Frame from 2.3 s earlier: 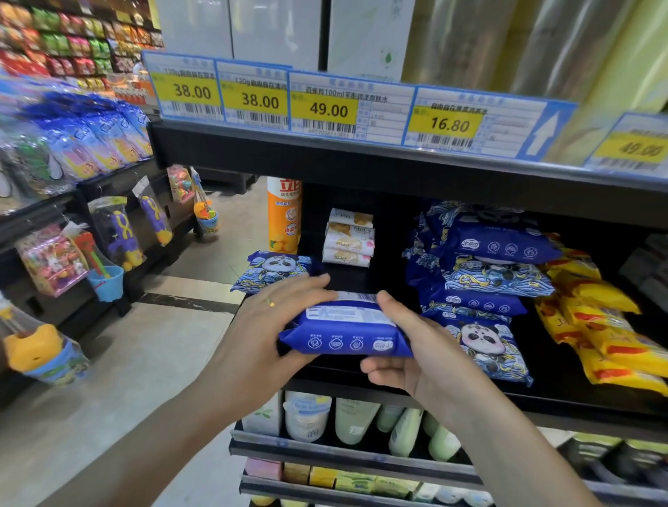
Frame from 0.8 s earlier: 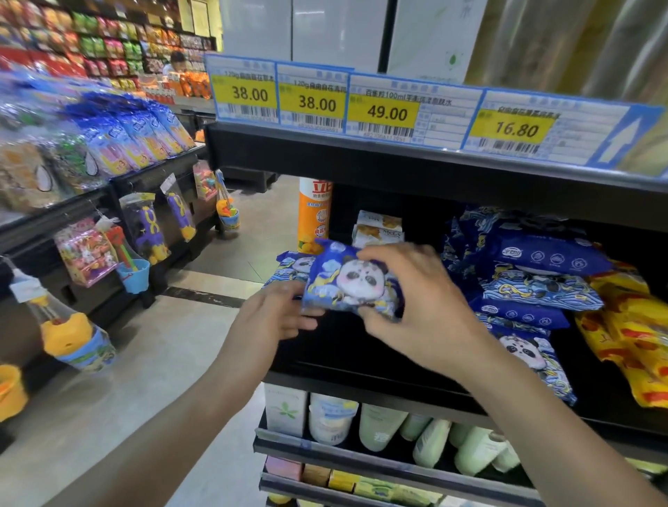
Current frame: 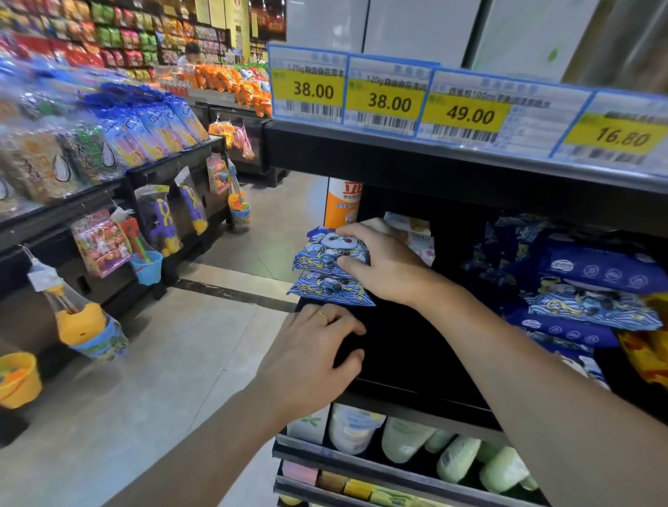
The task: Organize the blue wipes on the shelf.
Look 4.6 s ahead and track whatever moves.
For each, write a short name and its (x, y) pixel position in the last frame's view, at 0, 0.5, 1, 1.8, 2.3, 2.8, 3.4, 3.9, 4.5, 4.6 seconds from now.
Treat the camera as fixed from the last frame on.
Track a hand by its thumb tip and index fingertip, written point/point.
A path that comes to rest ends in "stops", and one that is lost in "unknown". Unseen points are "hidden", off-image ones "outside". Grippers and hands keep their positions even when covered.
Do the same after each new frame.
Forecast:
blue panda wipes pack: (579, 366) (579, 366) (579, 366) (557, 376) (501, 359) (508, 352) (474, 350) (454, 353) (441, 348) (447, 343)
left hand: (362, 349)/(364, 327) (368, 349)/(370, 315) (440, 361)/(441, 334) (467, 323)/(462, 338) (439, 337)/(441, 323) (367, 341)/(403, 281) (418, 366)/(430, 317) (427, 344)/(424, 326) (401, 299)/(403, 318) (365, 301)/(382, 306)
right hand: (341, 256)/(338, 230) (358, 265)/(362, 231) (509, 355)/(504, 332) (513, 392)/(512, 351) (475, 401)/(490, 347) (499, 380)/(493, 327) (498, 357)/(474, 325) (459, 394)/(481, 318) (452, 383)/(461, 319) (457, 377)/(468, 317)

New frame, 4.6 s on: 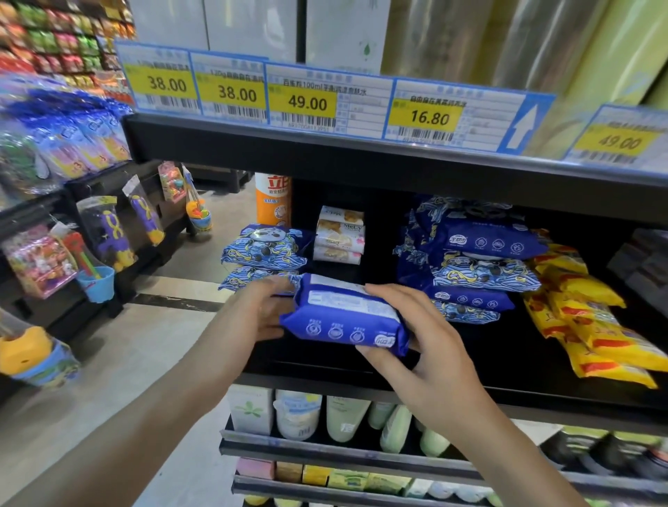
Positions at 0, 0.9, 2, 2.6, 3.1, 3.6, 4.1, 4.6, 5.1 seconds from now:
blue panda wipes pack: (344, 315) (320, 310) (263, 219) stops
blue panda wipes pack: (491, 237) (491, 237) (491, 237) (491, 237) (487, 231) (428, 248) (334, 317) (336, 321) (325, 328)
left hand: (282, 286)/(299, 290) (312, 309)/(317, 298) (290, 342)/(294, 317) (347, 339)/(347, 316) (348, 339)/(348, 317) (338, 295)/(346, 300) (320, 307)/(314, 311) (279, 342)/(296, 271) (308, 351)/(316, 297)
right hand: (364, 347)/(366, 290) (328, 363)/(331, 284) (276, 231)/(278, 203) (436, 273)/(428, 255) (490, 250)/(492, 202) (440, 275)/(442, 233) (346, 359)/(367, 272) (351, 347)/(362, 284) (348, 351)/(356, 274)

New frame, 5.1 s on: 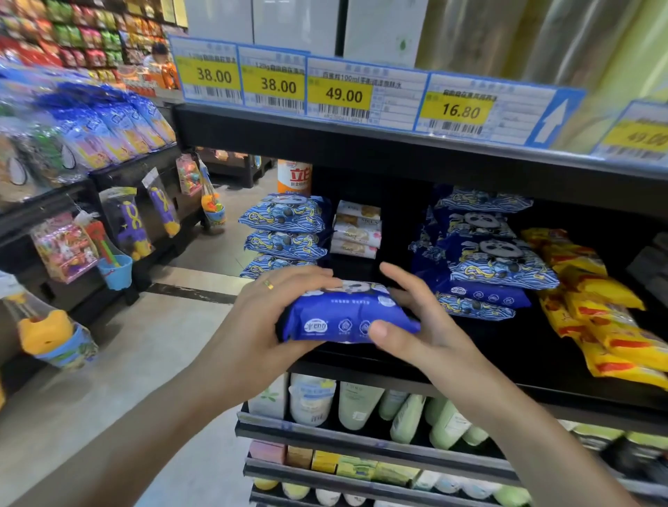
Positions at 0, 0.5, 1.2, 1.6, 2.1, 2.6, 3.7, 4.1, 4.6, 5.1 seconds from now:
blue panda wipes pack: (348, 313) (333, 300) (349, 302) (341, 310) (346, 314) (339, 298) (286, 299) (277, 291) (268, 295) (268, 295)
left hand: (329, 335)/(339, 284) (326, 313)/(328, 282) (278, 296)/(296, 243) (325, 327)/(334, 271) (329, 333)/(335, 284) (328, 315)/(326, 285) (258, 271)/(263, 282) (245, 331)/(260, 318) (359, 342)/(375, 327) (388, 337)/(397, 330)
right hand: (371, 333)/(378, 264) (359, 327)/(364, 278) (380, 294)/(368, 288) (374, 292)/(364, 292) (410, 284)/(392, 274) (367, 323)/(370, 266) (291, 333)/(294, 273) (279, 319)/(283, 279) (440, 282)/(433, 267) (512, 284)/(500, 240)

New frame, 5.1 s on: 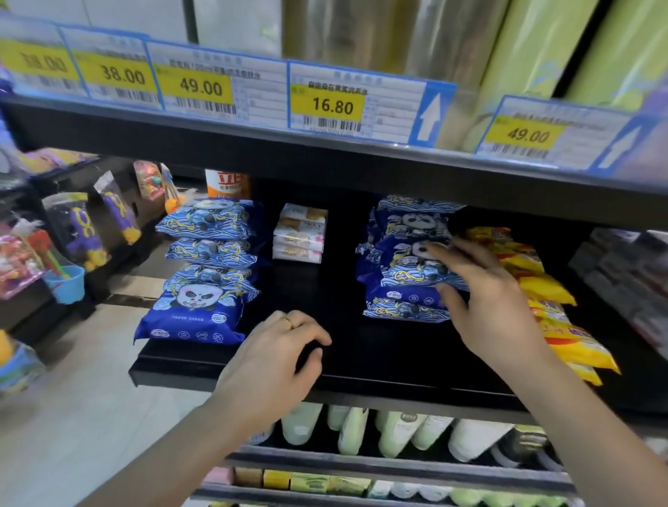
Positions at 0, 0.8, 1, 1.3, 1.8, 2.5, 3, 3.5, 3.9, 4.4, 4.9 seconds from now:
blue panda wipes pack: (423, 262) (311, 325) (311, 323) (313, 319) (292, 322) (258, 330) (257, 334) (253, 319) (219, 326) (177, 318) (193, 280)
left hand: (319, 348)/(330, 340) (291, 314)/(295, 285) (258, 294)/(277, 270) (252, 341)/(275, 265) (281, 351)/(285, 298) (249, 321)/(259, 305) (236, 319)/(248, 321) (181, 349)/(199, 272) (188, 356)/(189, 307) (138, 322)/(163, 299) (137, 375)/(158, 359)
right hand: (444, 286)/(430, 242) (339, 369)/(352, 299) (338, 363)/(354, 297) (344, 354)/(358, 288) (351, 313)/(335, 294) (285, 394)/(299, 283) (286, 375)/(271, 326) (277, 347)/(280, 307) (243, 333)/(240, 304) (180, 378)/(179, 295) (197, 298)/(198, 256)

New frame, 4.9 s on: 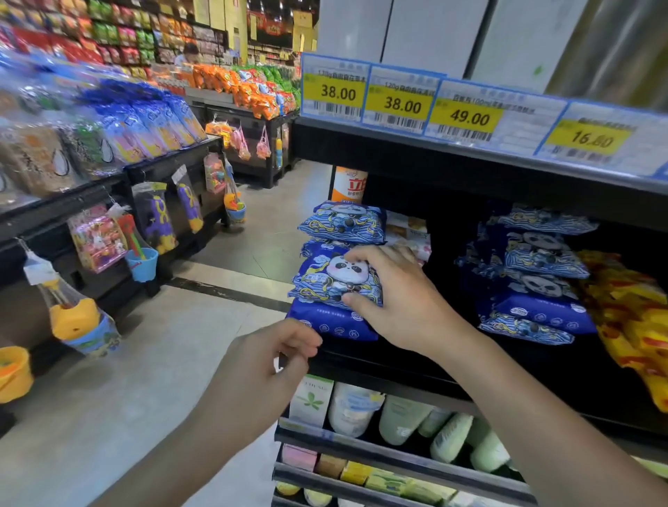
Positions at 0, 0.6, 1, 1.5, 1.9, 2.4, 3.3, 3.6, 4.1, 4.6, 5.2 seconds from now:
blue panda wipes pack: (540, 299) (540, 299) (527, 296) (526, 307) (498, 346) (501, 344) (505, 339) (505, 332) (504, 340) (508, 335) (498, 350)
left hand: (294, 359)/(323, 348) (372, 359)/(395, 361) (460, 360)/(491, 358) (478, 315)/(476, 324) (510, 340)/(483, 306) (460, 315)/(463, 286) (521, 362)/(507, 312) (516, 335)/(497, 318) (507, 317)/(504, 317) (452, 364)/(495, 294) (454, 366)/(493, 319)
right hand: (345, 296)/(347, 257) (397, 296)/(395, 273) (542, 324)/(553, 285) (566, 341)/(562, 307) (544, 394)/(571, 324) (575, 354)/(549, 313) (563, 324)/(544, 318) (614, 330)/(570, 302) (555, 351)/(528, 319) (563, 332)/(520, 333) (553, 324)/(505, 334)

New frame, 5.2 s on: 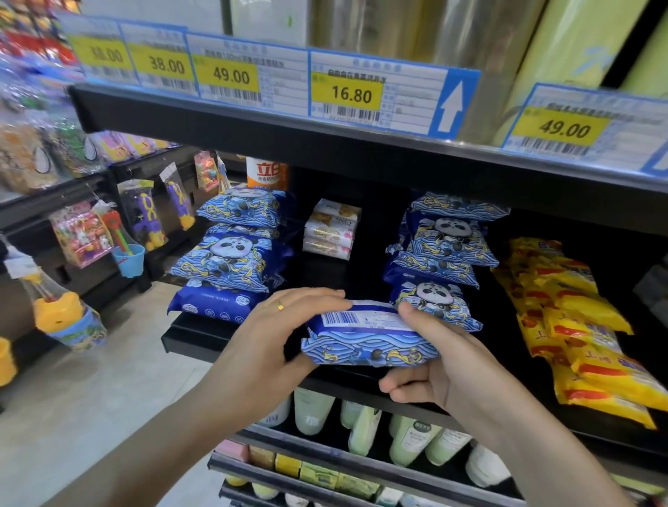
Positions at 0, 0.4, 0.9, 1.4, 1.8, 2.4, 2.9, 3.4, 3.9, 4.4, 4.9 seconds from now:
blue panda wipes pack: (368, 333) (338, 320) (263, 304) (214, 221) (221, 231) (228, 228) stops
blue panda wipes pack: (435, 301) (435, 301) (435, 301) (435, 301) (435, 301) (429, 300) (413, 312) (393, 329) (392, 325) (388, 325) (394, 329)
left hand: (322, 350)/(350, 300) (319, 339)/(321, 309) (229, 284)/(251, 306) (212, 355)/(238, 336) (237, 351)/(257, 344) (352, 345)/(371, 340) (363, 298)/(364, 309) (372, 333)/(365, 294) (344, 302)/(343, 272) (345, 350)/(371, 274) (368, 350)/(373, 298)
right hand: (399, 304)/(377, 317) (402, 296)/(402, 276) (270, 342)/(264, 275) (211, 242)/(228, 212) (219, 244)/(240, 206) (421, 320)/(434, 277) (429, 339)/(419, 306) (402, 368)/(440, 283) (406, 365)/(427, 291) (409, 358)/(421, 294) (445, 328)/(415, 313)

